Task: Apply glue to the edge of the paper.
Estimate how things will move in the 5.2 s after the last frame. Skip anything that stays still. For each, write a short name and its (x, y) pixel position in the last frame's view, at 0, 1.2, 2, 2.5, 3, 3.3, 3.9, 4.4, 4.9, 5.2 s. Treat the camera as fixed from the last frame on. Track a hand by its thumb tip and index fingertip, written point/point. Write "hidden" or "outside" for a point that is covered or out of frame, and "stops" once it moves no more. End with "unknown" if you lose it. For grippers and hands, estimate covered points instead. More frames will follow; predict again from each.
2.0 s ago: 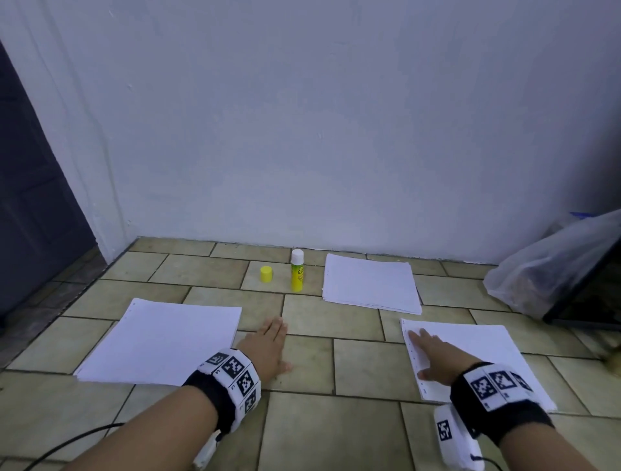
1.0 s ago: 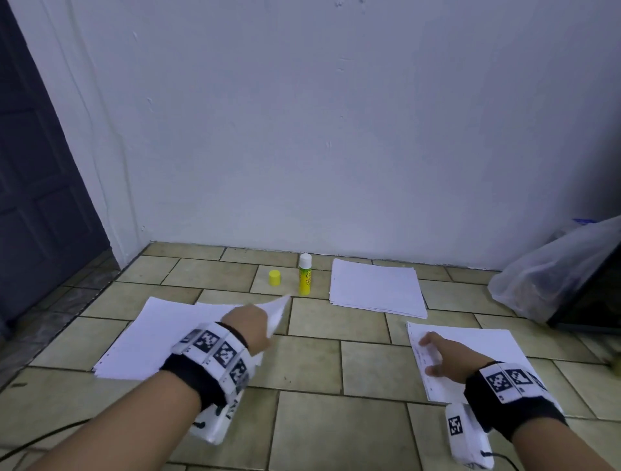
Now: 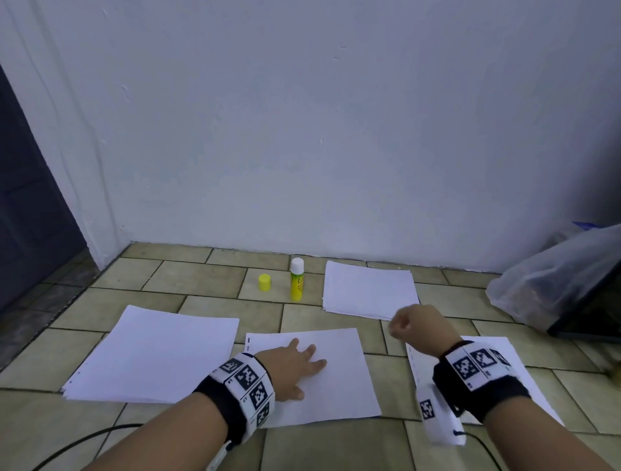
yellow glue stick: (297, 280) (375, 299) (368, 345) (378, 334) (355, 307) (321, 299) (357, 340) (377, 325) (346, 299) (332, 305)
white perforated paper sheet: (310, 377) (312, 366) (312, 366) (293, 391) (312, 383) (315, 377) (315, 377) (318, 371) (305, 377) (304, 379)
left hand: (303, 390)/(326, 356) (308, 385)/(326, 346) (306, 383)/(326, 347) (288, 398)/(303, 351) (301, 390)/(299, 343) (300, 393)/(297, 342) (297, 393)/(317, 348) (279, 369)/(310, 350) (294, 401)/(322, 357) (295, 399)/(322, 356)
right hand: (392, 325)/(391, 330) (372, 310)/(375, 292) (365, 353)/(361, 338) (379, 341)/(377, 326) (353, 309)/(355, 297) (321, 305)/(319, 292) (360, 343)/(350, 327) (376, 326)/(382, 321) (342, 301)/(347, 290) (333, 305)/(334, 294)

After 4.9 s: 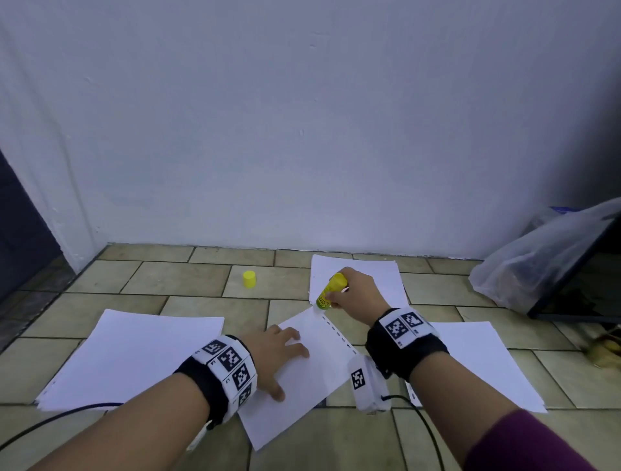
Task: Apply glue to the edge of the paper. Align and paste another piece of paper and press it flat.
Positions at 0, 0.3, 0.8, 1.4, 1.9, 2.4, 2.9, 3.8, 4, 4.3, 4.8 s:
yellow glue stick: (331, 292) (318, 299) (357, 336) (331, 305) (290, 302) (361, 341) (340, 285) (286, 274) stops
white perforated paper sheet: (293, 372) (292, 374) (292, 374) (298, 383) (302, 378) (303, 377) (309, 360) stops
left hand: (282, 396)/(309, 351) (283, 394)/(309, 350) (274, 363)/(308, 350) (291, 383)/(282, 332) (295, 374)/(280, 329) (282, 353)/(277, 332) (266, 355)/(268, 322) (262, 352)/(271, 315) (266, 352)/(271, 315) (265, 354)/(274, 329) (273, 377)/(278, 332)
right hand: (327, 294)/(332, 283) (318, 298)/(319, 288) (354, 338)/(352, 322) (331, 304)/(332, 295) (289, 304)/(291, 291) (356, 344)/(354, 329) (346, 281)/(338, 286) (281, 290)/(295, 267) (330, 294)/(338, 279) (406, 366)/(422, 328) (426, 348)/(435, 356)

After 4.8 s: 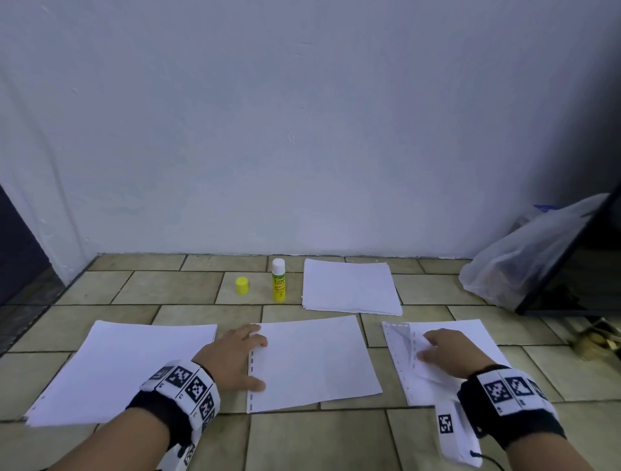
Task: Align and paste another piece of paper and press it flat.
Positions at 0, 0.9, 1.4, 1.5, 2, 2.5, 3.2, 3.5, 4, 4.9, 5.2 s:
white perforated paper sheet: (456, 359) (329, 369) (320, 365) (319, 365) (313, 365) stops
left hand: (267, 383)/(272, 338) (270, 380)/(269, 340) (272, 388)/(269, 342) (269, 390)/(268, 341) (257, 391)/(256, 346) (257, 391)/(257, 344) (258, 392)/(256, 344) (254, 393)/(255, 345) (254, 393)/(256, 344) (258, 394)/(255, 343) (256, 394)/(261, 328)
right hand: (418, 348)/(427, 355) (295, 347)/(300, 333) (277, 347)/(283, 336) (276, 347)/(283, 335) (268, 364)/(275, 348) (269, 365)/(274, 347) (271, 360)/(276, 347) (255, 369)/(279, 356) (261, 375)/(279, 357) (285, 370)/(280, 357) (271, 384)/(279, 347)

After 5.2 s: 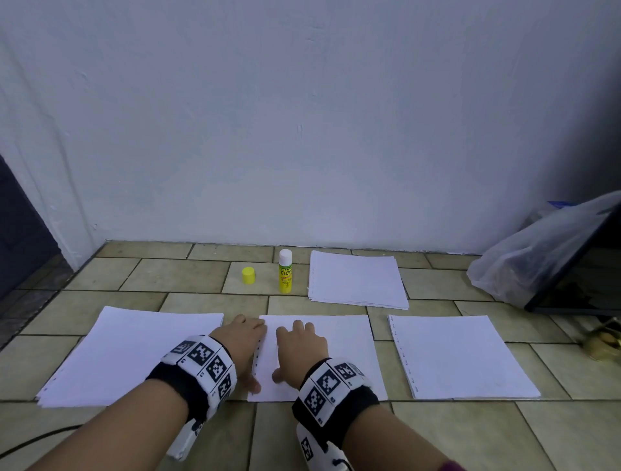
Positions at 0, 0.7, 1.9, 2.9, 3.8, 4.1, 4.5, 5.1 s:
white perforated paper sheet: (317, 356) (317, 356) (313, 377) (314, 378) (311, 361) (310, 361) (314, 385) (309, 386)
left hand: (261, 383)/(267, 318) (260, 382)/(267, 318) (293, 379)/(278, 319) (279, 360)/(281, 341) (285, 376)/(262, 325) (287, 376)/(262, 328) (301, 383)/(296, 354) (297, 382)/(277, 324)
right hand: (276, 373)/(285, 337) (342, 352)/(357, 322) (285, 363)/(274, 316) (305, 353)/(300, 334) (329, 345)/(336, 314) (333, 348)/(346, 317) (322, 353)/(315, 327) (321, 352)/(318, 318)

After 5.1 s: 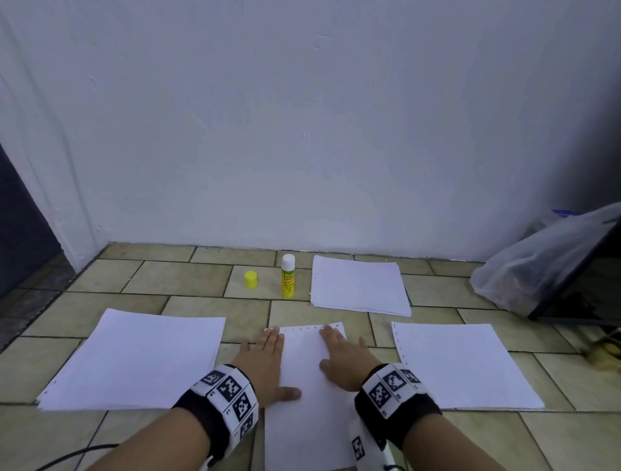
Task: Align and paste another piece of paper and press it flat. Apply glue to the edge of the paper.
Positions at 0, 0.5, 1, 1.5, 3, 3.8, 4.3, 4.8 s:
white perforated paper sheet: (310, 393) (326, 380) (317, 368) (317, 365) (356, 279) (359, 284) stops
left hand: (298, 388)/(279, 330) (268, 354)/(261, 353) (272, 383)/(267, 327) (274, 382)/(266, 328) (269, 377)/(266, 329) (269, 377)/(267, 328) (269, 373)/(266, 328) (197, 378)/(184, 339)
right hand: (323, 358)/(320, 324) (325, 367)/(325, 334) (336, 387)/(347, 318) (345, 387)/(359, 316) (398, 287)/(391, 280) (388, 312)/(395, 279) (401, 375)/(406, 322) (400, 373)/(408, 321)

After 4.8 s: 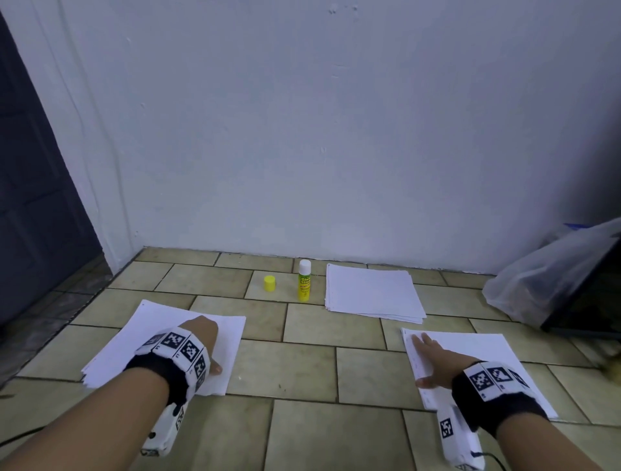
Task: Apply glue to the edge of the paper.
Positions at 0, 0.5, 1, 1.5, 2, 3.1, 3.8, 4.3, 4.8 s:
yellow glue stick: (305, 281) (305, 281) (305, 281) (305, 281) (305, 281) (356, 308) (360, 325) (377, 331) (359, 305)
white perforated paper sheet: (167, 347) (169, 347) (292, 353) (302, 360) (309, 360) (312, 361) (313, 362) (312, 364) (316, 375)
left hand: (219, 370)/(207, 335) (216, 354)/(215, 336) (338, 368)/(323, 340) (306, 375)/(328, 345) (284, 405)/(320, 347) (289, 394)/(323, 346) (287, 392)/(329, 348) (284, 381)/(321, 347) (300, 383)/(310, 342)
right hand: (410, 375)/(418, 327) (413, 382)/(418, 344) (422, 359)/(415, 343) (429, 358)/(418, 354) (323, 293)/(329, 283) (350, 318)/(353, 307) (357, 338)/(360, 330) (371, 344)/(378, 334) (353, 306)/(359, 302)

